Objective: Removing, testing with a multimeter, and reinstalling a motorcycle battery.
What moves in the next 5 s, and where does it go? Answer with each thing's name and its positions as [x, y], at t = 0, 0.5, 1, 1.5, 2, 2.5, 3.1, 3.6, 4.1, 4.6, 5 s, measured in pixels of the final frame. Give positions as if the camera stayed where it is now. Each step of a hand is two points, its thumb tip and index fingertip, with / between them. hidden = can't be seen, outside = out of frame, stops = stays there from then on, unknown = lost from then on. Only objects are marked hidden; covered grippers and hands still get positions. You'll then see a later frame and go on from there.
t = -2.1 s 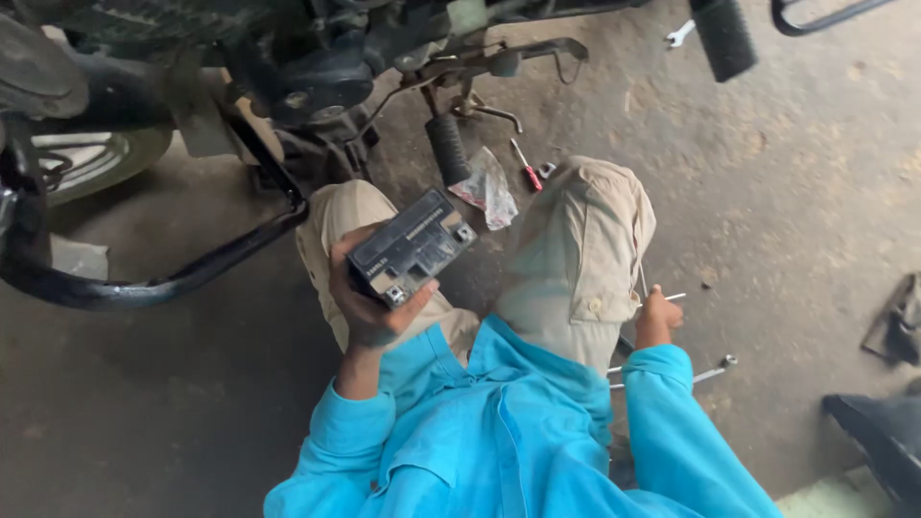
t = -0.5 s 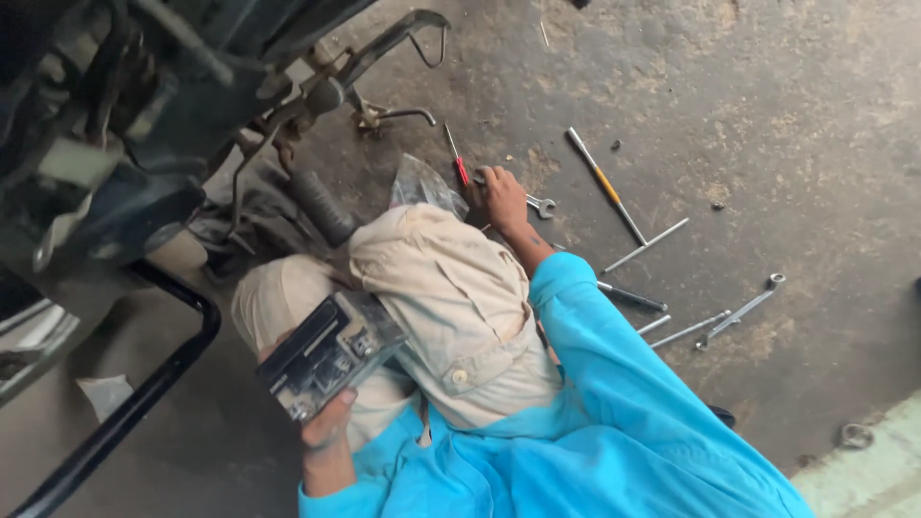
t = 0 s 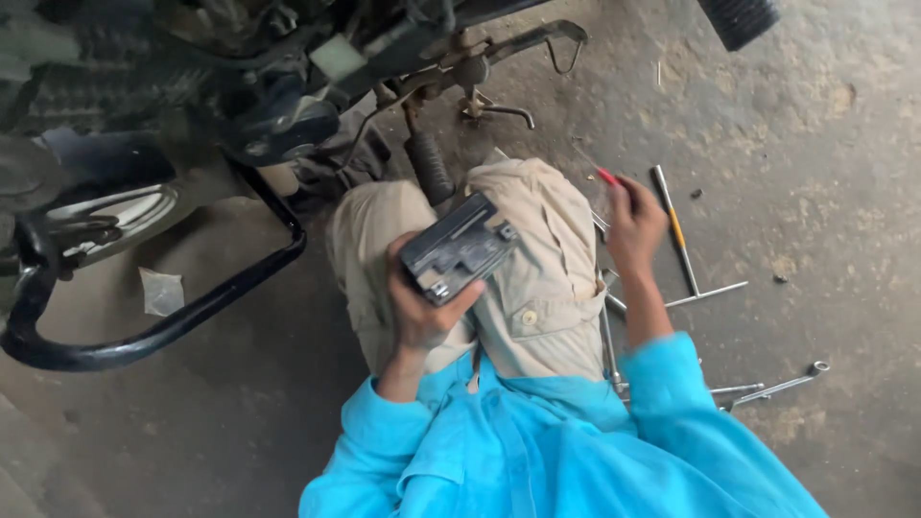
black motorcycle battery: [459, 249] [451, 240] [450, 234] [452, 232] [459, 237] [482, 255] [491, 260] [490, 259] [493, 260] stops
red-handled screwdriver: [600, 170] [556, 273] [553, 268] [554, 272] [560, 279] [585, 283] [597, 291] [595, 289] [596, 296] stops
small battery terminal screw: hidden [503, 227] [502, 222] [505, 223] [513, 235] [538, 247] [546, 254] stops
left hand: [478, 284]/[430, 237] [474, 273]/[428, 230] [472, 268]/[429, 225] [473, 267]/[426, 222] [480, 273]/[436, 226] [504, 286]/[454, 239] [512, 294]/[463, 248] stops
right hand: [618, 188]/[617, 180] [586, 287]/[577, 294] [580, 282]/[576, 285] [565, 287]/[572, 274] [585, 293]/[592, 283] [611, 294]/[617, 280] [607, 303]/[630, 288] [611, 299]/[627, 284] [620, 309]/[625, 290] [618, 306]/[627, 292] [621, 310]/[633, 299]

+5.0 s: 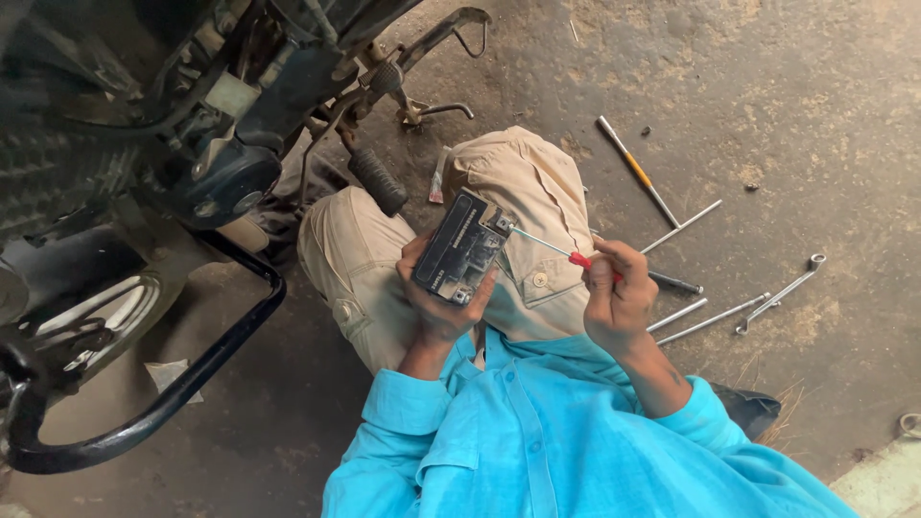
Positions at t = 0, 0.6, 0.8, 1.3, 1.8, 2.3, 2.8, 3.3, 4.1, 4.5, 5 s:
black motorcycle battery: [463, 248] [464, 246] [463, 245] [466, 244] [464, 242] [465, 243] [466, 243] [463, 245] [456, 231] [512, 200] [500, 200]
red-handled screwdriver: [571, 256] [576, 254] [574, 252] [576, 251] [573, 254] [574, 253] [600, 270] [552, 250] [671, 202] [626, 273] [566, 280]
small battery terminal screw: [512, 227] [516, 229] [513, 228] [518, 228] [516, 227] [520, 226] [520, 223] [515, 229] [593, 210] [619, 203] [619, 203]
left hand: [493, 274]/[433, 241] [493, 274]/[433, 241] [493, 274]/[433, 242] [494, 272]/[436, 242] [493, 270]/[433, 238] [493, 271]/[434, 238] [492, 270]/[433, 235] [490, 270]/[433, 238] [481, 259]/[425, 233] [538, 232]/[475, 194] [527, 232]/[467, 199]
right hand: [597, 260]/[604, 245] [595, 262]/[613, 251] [596, 262]/[606, 242] [593, 254]/[596, 240] [584, 262]/[609, 243] [586, 257]/[592, 233] [561, 252]/[568, 242] [517, 235]/[522, 226] [657, 207]/[658, 205] [629, 286]/[632, 273] [575, 287]/[573, 279]

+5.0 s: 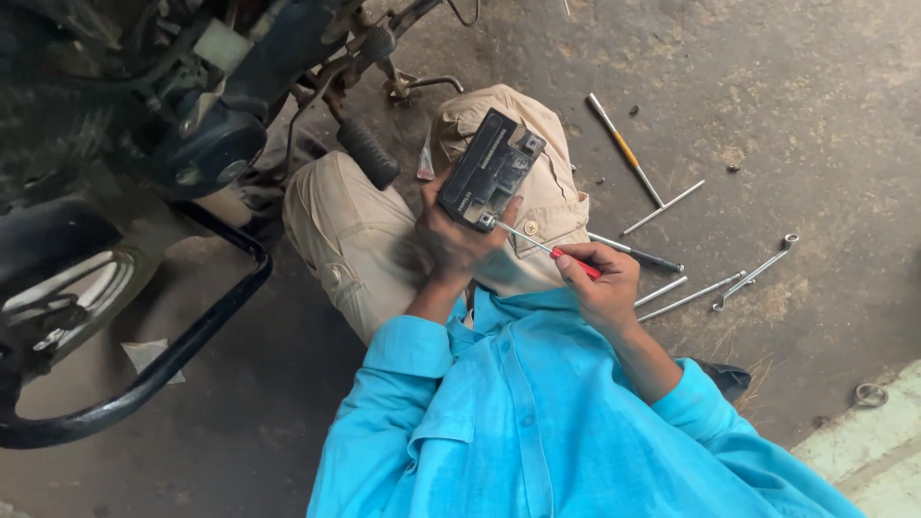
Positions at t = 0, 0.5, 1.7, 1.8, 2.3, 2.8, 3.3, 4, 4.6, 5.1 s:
black motorcycle battery: [491, 170] [495, 174] [517, 218] [516, 217] [516, 218] [518, 216] [518, 214] stops
red-handled screwdriver: [553, 252] [555, 255] [586, 280] [584, 286] [583, 284] [586, 281] [585, 281] [581, 284] [592, 282] [583, 284]
small battery terminal screw: [497, 222] [498, 226] [529, 271] [527, 274] [526, 271] stops
left hand: [517, 203]/[458, 169] [520, 207]/[461, 170] [544, 246]/[477, 219] [545, 246]/[476, 219] [545, 245]/[478, 220] [549, 243]/[483, 214] [549, 242]/[485, 211] [549, 238]/[482, 208] [552, 238]/[490, 209] [551, 236]/[489, 206]
right hand: [561, 259]/[559, 251] [569, 258]/[560, 261] [608, 283]/[603, 265] [607, 283]/[598, 270] [603, 290]/[609, 265] [598, 291]/[618, 260] [610, 289]/[612, 258] [608, 289]/[600, 266] [599, 293]/[620, 266] [592, 287]/[601, 262]

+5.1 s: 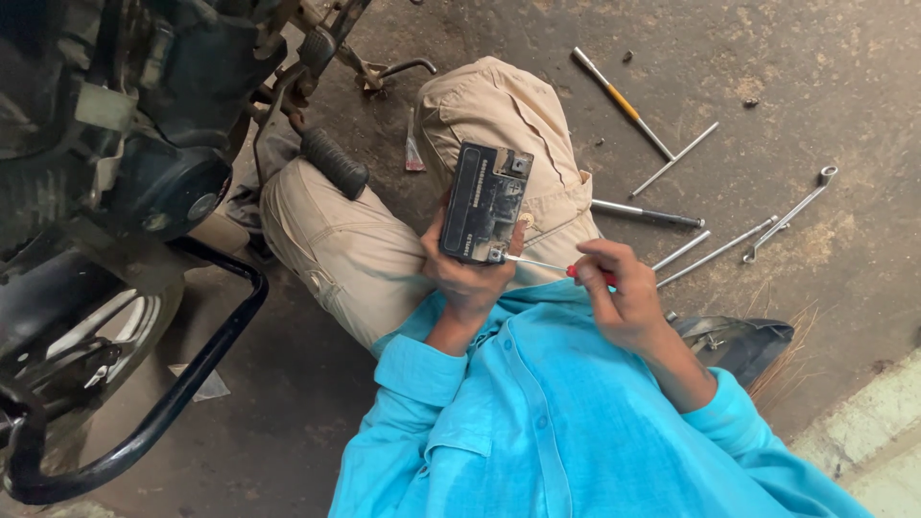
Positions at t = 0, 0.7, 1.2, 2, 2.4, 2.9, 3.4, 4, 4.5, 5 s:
black motorcycle battery: [485, 203] [485, 201] [487, 200] [485, 198] [490, 196] [493, 195] [479, 198] [471, 199] [464, 192] [450, 231]
red-handled screwdriver: [568, 269] [569, 266] [569, 265] [522, 280] [528, 274] [539, 265] [624, 235] hidden hidden [620, 193]
left hand: [523, 226]/[450, 206] [523, 224]/[450, 205] [523, 224]/[453, 205] [525, 226]/[451, 204] [527, 226]/[453, 208] [529, 229]/[453, 205] [517, 223]/[448, 203] [510, 223]/[444, 206] [502, 221]/[439, 203] [483, 280]/[408, 235]
right hand: [580, 270]/[584, 244] [593, 264]/[589, 240] [557, 280]/[565, 243] [501, 260]/[510, 248] [510, 255]/[517, 248] [513, 255]/[518, 246] [597, 220]/[614, 235] [579, 135]/[571, 120] [602, 141]/[639, 117] [474, 284]/[506, 182]

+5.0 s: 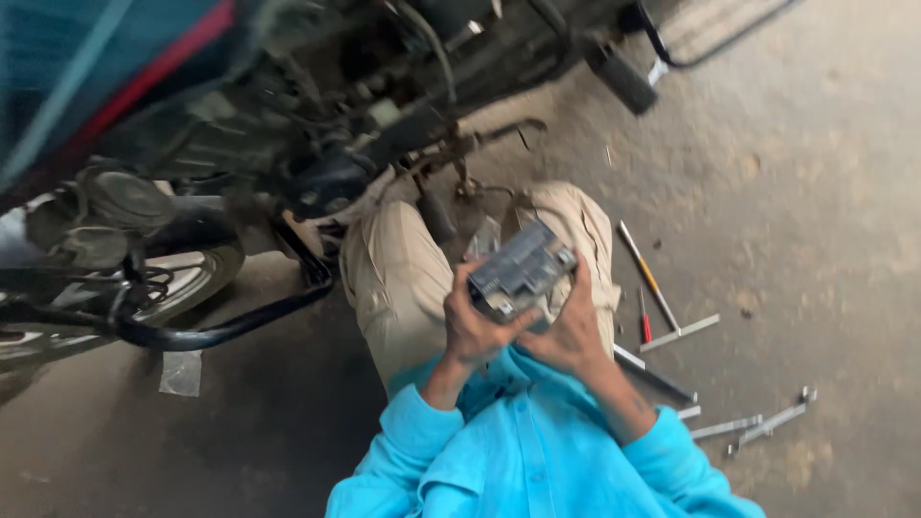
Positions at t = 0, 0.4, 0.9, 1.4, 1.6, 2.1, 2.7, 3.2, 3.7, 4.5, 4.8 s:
black motorcycle battery: [521, 272] [525, 237] [394, 31] [344, 63] [333, 78] [339, 70] [336, 70] [330, 71] [353, 65] [354, 65] [334, 48]
left hand: [537, 310]/[494, 260] [433, 222]/[383, 171] [368, 131]/[327, 111] [360, 141]/[333, 131] [363, 156]/[324, 128] [350, 132]/[316, 100] [355, 129]/[321, 107] [356, 135]/[325, 119] [337, 123]/[329, 121] [345, 111]/[314, 125] [335, 86]/[303, 113]
right hand: [514, 330]/[573, 253] [501, 299]/[571, 211] [352, 131]/[484, 15] [329, 132]/[407, 26] [307, 136]/[395, 37] [318, 112]/[392, 22] [295, 116]/[392, 12] [309, 107]/[383, 12] [372, 83]/[408, 33] [388, 68]/outside [354, 42]/outside

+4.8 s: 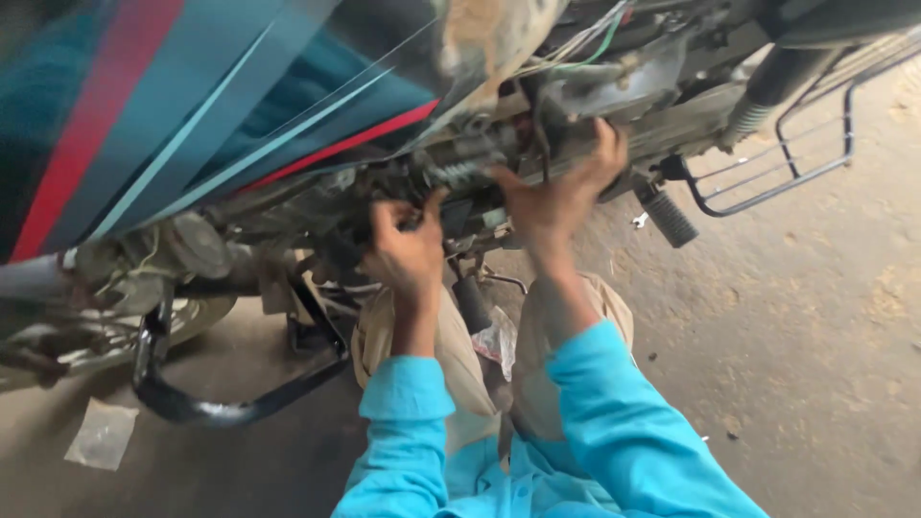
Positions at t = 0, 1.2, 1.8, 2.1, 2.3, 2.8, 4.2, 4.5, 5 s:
red-handled screwdriver: hidden hidden [638, 440] [638, 440] [638, 440] [638, 440] [499, 443] [471, 435] [430, 422]
left hand: [443, 185]/[404, 201] [412, 176]/[393, 167] [424, 190]/[415, 167] [357, 292]/[350, 271] [280, 331]/[272, 308] [437, 367]/[404, 333] [416, 455]/[504, 430] [456, 423]/[470, 409] [428, 407]/[439, 404]
right hand: [480, 155]/[601, 110] [530, 238]/[557, 215] [657, 329]/[678, 318] [653, 461]/[652, 451] [617, 453]/[623, 450] [641, 434]/[637, 436] [478, 459]/[467, 459] [489, 440]/[488, 443] [485, 427]/[480, 393]

